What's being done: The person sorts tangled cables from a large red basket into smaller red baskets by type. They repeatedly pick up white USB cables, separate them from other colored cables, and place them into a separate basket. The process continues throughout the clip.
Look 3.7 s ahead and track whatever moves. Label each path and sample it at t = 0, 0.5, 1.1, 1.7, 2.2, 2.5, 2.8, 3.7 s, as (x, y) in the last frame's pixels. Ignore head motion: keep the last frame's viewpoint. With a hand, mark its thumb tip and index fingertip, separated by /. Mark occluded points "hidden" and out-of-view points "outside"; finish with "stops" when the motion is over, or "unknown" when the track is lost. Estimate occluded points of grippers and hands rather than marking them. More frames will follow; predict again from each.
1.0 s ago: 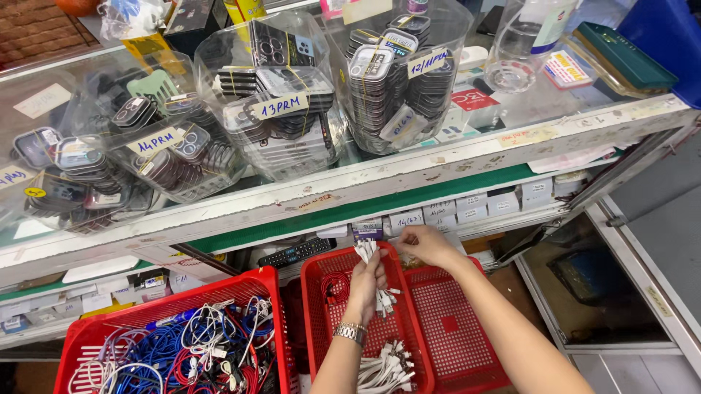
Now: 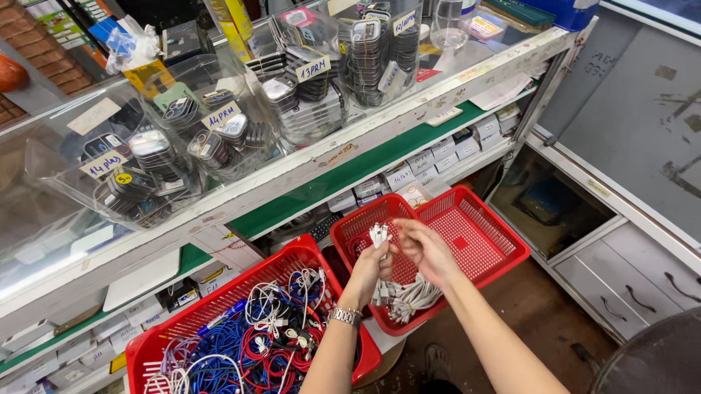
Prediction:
bundle of white USB cables: (380, 257) (384, 290) (403, 275) (423, 273) (433, 285) (428, 282) (424, 285) (411, 308)
left hand: (386, 243)/(393, 254) (395, 280)/(391, 296) (398, 256)/(404, 268) (427, 264)/(435, 275) (439, 272)/(443, 295) (432, 296)/(431, 296) (411, 301)/(405, 277) (348, 279)/(345, 269)
right hand: (408, 231)/(395, 223) (390, 281)/(390, 270) (474, 252)/(464, 258) (452, 248)/(434, 240) (432, 267)/(428, 261) (439, 265)/(437, 261) (434, 280)/(438, 273) (366, 269)/(362, 263)

